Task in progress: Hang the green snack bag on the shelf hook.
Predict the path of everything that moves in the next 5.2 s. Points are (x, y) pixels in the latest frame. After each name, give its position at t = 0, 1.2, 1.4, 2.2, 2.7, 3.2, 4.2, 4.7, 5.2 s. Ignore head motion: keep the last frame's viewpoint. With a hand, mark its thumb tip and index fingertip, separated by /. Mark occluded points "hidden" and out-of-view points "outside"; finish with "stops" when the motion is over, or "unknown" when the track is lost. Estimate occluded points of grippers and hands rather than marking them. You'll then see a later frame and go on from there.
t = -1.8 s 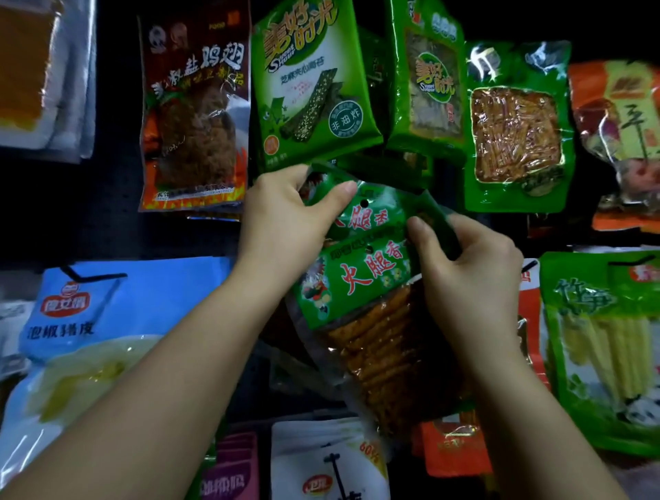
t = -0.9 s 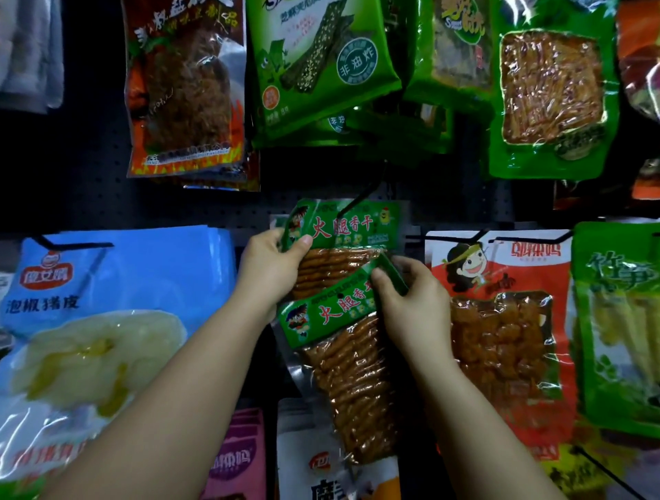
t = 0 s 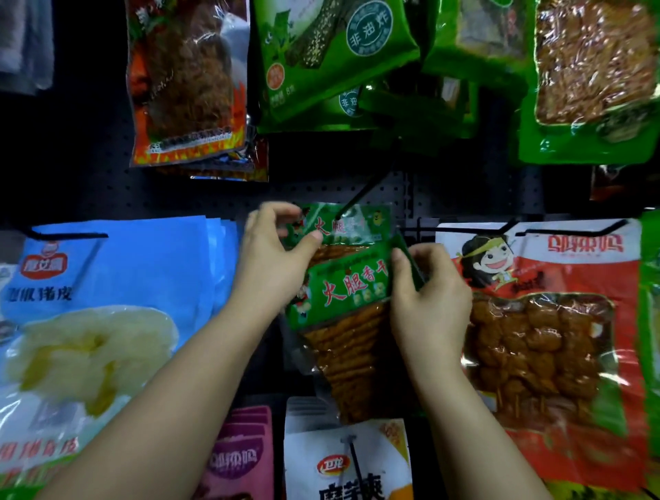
green snack bag of brown tofu sticks: (353, 328) (387, 262) (377, 261) (341, 282) (341, 285) (340, 306) stops
left hand: (319, 228)/(301, 211) (363, 111)/(350, 109) (354, 116)/(343, 113) (306, 253)/(296, 251) (306, 296)/(293, 295) outside unknown
right hand: (396, 249)/(399, 257) (443, 112)/(445, 137) (428, 114)/(438, 144) (379, 249)/(366, 283) (378, 311)/(375, 331) outside unknown

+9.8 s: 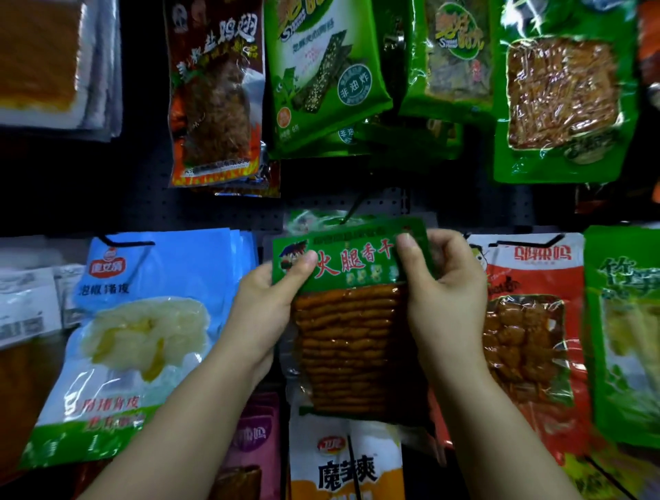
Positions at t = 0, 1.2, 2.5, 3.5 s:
green snack bag of brown tofu sticks: (354, 325) (357, 275) (339, 290) (343, 291)
left hand: (319, 254)/(319, 258) (326, 164)/(334, 175) (299, 234)/(306, 262) (304, 324)/(299, 316)
right hand: (401, 235)/(406, 248) (422, 161)/(423, 177) (383, 233)/(379, 255) (382, 327)/(375, 343)

